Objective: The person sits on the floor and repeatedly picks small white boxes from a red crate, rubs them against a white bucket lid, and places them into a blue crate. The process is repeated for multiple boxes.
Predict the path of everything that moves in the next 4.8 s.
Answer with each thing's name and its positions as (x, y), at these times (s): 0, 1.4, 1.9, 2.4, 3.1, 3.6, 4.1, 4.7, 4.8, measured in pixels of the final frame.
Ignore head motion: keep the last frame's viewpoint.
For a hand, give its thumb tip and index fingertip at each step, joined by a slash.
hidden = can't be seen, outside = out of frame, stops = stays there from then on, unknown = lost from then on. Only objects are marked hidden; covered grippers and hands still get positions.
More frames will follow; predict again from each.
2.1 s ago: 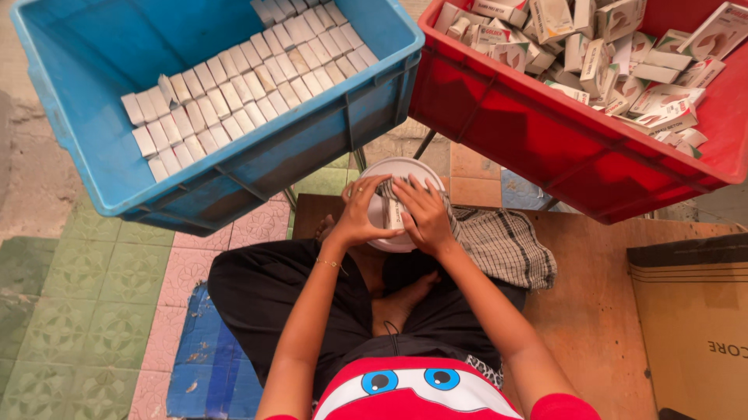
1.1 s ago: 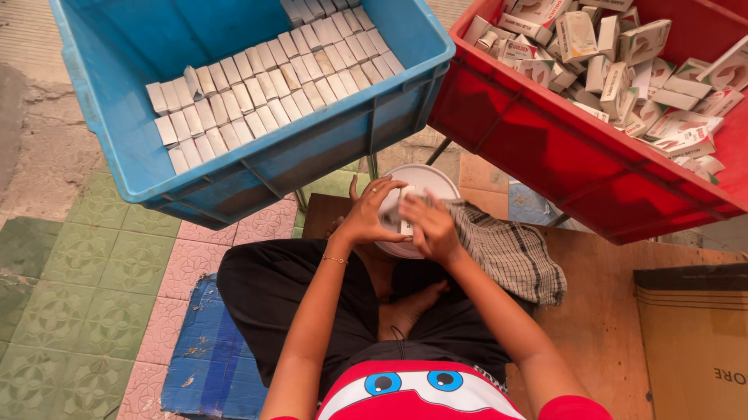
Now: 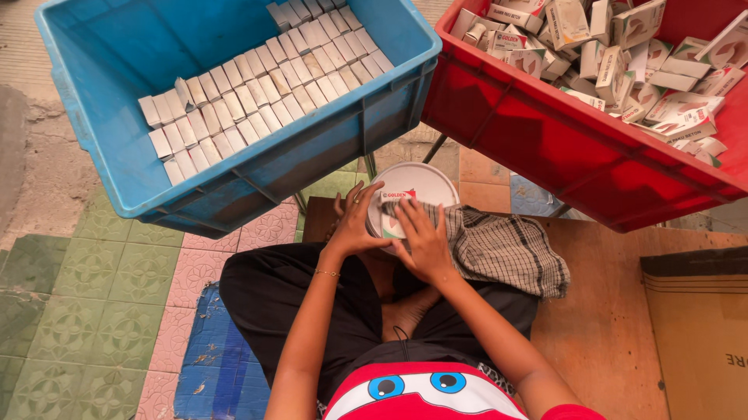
small white product box: (399, 213) (397, 213) (402, 212) (401, 213) (407, 201) (406, 204) (408, 202) (414, 196) (414, 196)
left hand: (395, 246)/(382, 185) (397, 241)/(389, 190) (400, 242)/(389, 191) (398, 243)/(389, 191) (397, 229)/(396, 180) (399, 235)/(395, 182) (402, 237)/(396, 179) (418, 231)/(414, 174) (419, 231)/(410, 174)
right hand: (392, 239)/(394, 208) (395, 191)/(402, 189) (396, 260)/(399, 224) (397, 250)/(398, 220) (386, 247)/(387, 218) (407, 221)/(408, 195) (428, 224)/(425, 220) (432, 216)/(434, 219) (428, 217)/(430, 220)

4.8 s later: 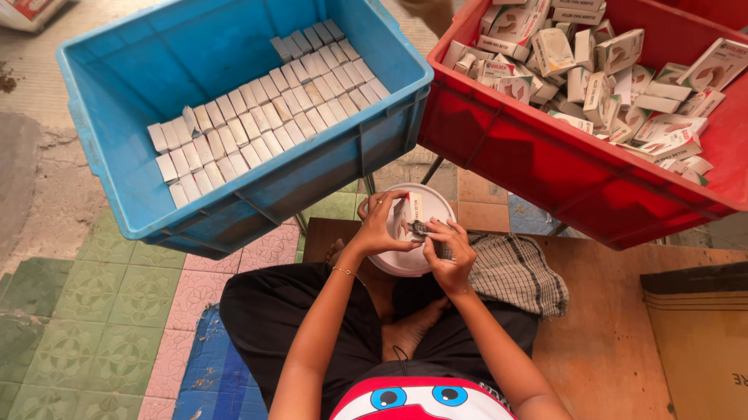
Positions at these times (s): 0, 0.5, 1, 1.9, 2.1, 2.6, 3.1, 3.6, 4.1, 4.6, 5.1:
small white product box: (411, 216) (403, 226) (402, 234) (396, 230) (396, 224) (388, 224) (393, 227) (396, 223) (399, 225) (406, 221) (406, 221)
checkered cloth: (512, 272) (499, 273) (497, 276) (500, 269) (497, 271) (487, 266) (502, 266) (489, 258) (502, 266) (492, 263) (495, 264)
left hand: (416, 250)/(407, 194) (402, 260)/(407, 204) (406, 260)/(407, 207) (402, 259)/(399, 204) (394, 260)/(397, 204) (385, 255)/(368, 203) (396, 254)/(384, 202) (397, 250)/(383, 203) (397, 255)/(387, 198) (402, 247)/(393, 199) (399, 252)/(392, 200)
right hand: (424, 236)/(427, 238) (410, 261)/(395, 249) (414, 244)/(399, 230) (404, 241)/(392, 222) (399, 277)/(386, 250) (383, 272)/(378, 239) (394, 234)/(400, 208) (376, 271)/(382, 232) (402, 239)/(409, 214) (374, 271)/(385, 234) (389, 260)/(385, 234)

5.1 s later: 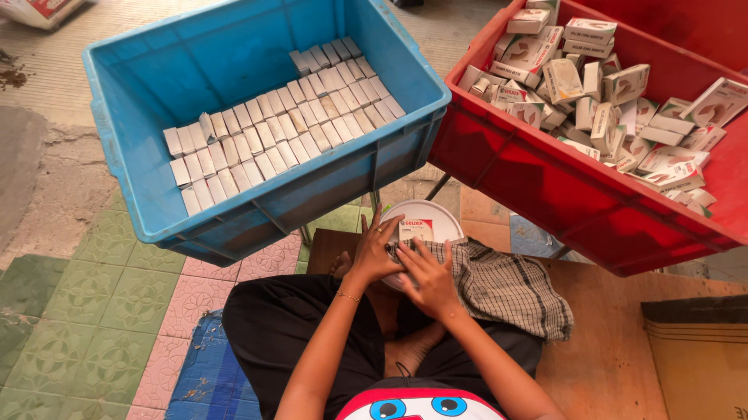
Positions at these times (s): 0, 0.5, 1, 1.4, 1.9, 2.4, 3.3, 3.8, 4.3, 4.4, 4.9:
small white product box: (416, 238) (412, 244) (409, 245) (390, 209) (265, 54) (287, 56) (295, 74) (293, 74) stops
checkered cloth: (505, 286) (518, 289) (524, 280) stops
left hand: (408, 269)/(403, 217) (405, 277)/(399, 216) (403, 251)/(384, 232) (405, 244)/(359, 203) (277, 39)/(241, 43) (293, 44)/(272, 45) (296, 77)/(281, 60) (284, 85)/(279, 66) (283, 82)/(272, 60) (290, 81)/(272, 53) (348, 20)/(327, 13)
right hand: (399, 277)/(396, 251) (427, 234)/(431, 215) (430, 248)/(439, 233) (412, 222)/(421, 197) (275, 27)/(274, 21) (284, 27)/(296, 51) (305, 109)/(306, 86) (314, 110)/(305, 83) (312, 102)/(306, 78) (305, 89)/(312, 76) (334, 30)/(337, 25)

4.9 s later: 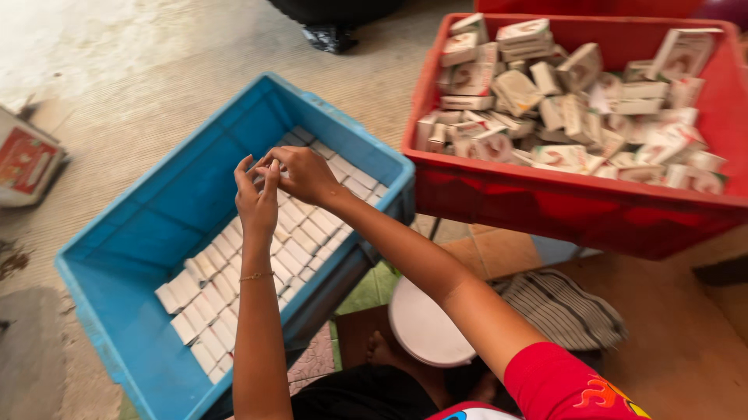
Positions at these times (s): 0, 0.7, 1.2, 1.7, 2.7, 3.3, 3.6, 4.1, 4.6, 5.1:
small white product box: (465, 103) (465, 103) (466, 127) (474, 125) (448, 253) (407, 346) (406, 343) (407, 347) (425, 347) (423, 358)
checkered cloth: (559, 310) (559, 310) (559, 310) (559, 310) (559, 310) (559, 310) (559, 310) (551, 361) (552, 378) (552, 376)
left hand: (274, 162)/(253, 157) (436, 112)/(432, 124) (469, 102)/(426, 112) (469, 89)/(445, 117) (493, 318)/(441, 283) (473, 411)/(430, 375) (464, 417)/(449, 382) (416, 394)/(381, 321) (425, 380)/(406, 318) (433, 385)/(406, 326)
right hand: (264, 173)/(266, 166) (482, 142)/(490, 140) (480, 151)/(477, 126) (483, 137)/(487, 128) (481, 255)/(475, 232) (415, 332)/(408, 310) (413, 335)/(407, 306) (434, 334)/(432, 333) (426, 377)/(423, 375) (425, 376)/(414, 339)

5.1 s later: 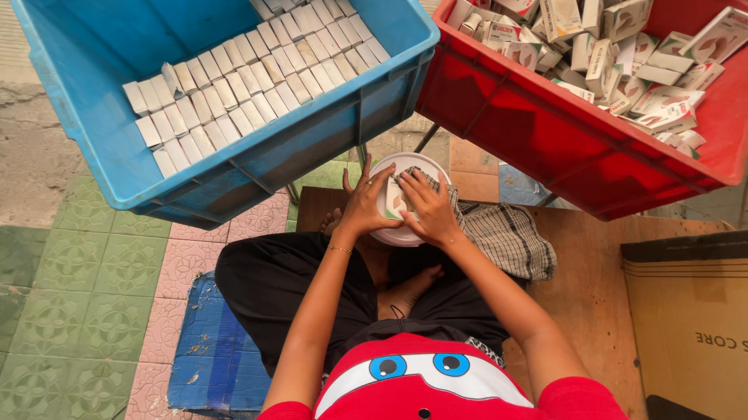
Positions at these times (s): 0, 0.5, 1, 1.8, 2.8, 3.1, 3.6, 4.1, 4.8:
right hand: (399, 210)/(399, 180) (397, 219)/(392, 194) (392, 240)/(383, 212) (395, 230)/(386, 201) (399, 233)/(390, 215) (402, 241)/(393, 224) (413, 207)/(410, 188) (394, 218)/(390, 193) (398, 214)/(400, 182)

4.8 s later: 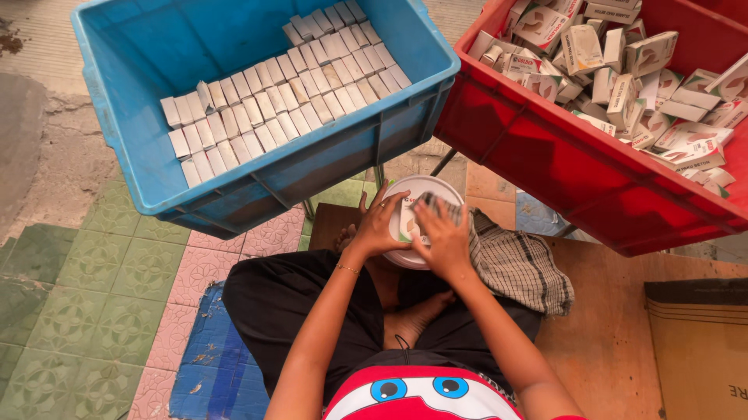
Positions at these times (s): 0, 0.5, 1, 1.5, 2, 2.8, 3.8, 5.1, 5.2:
right hand: (410, 236)/(414, 205) (395, 251)/(397, 218) (418, 231)/(418, 203) (391, 254)/(393, 225) (420, 238)/(420, 214) (391, 246)/(395, 217) (405, 262)/(408, 234) (412, 244)/(417, 224) (404, 254)/(409, 230)

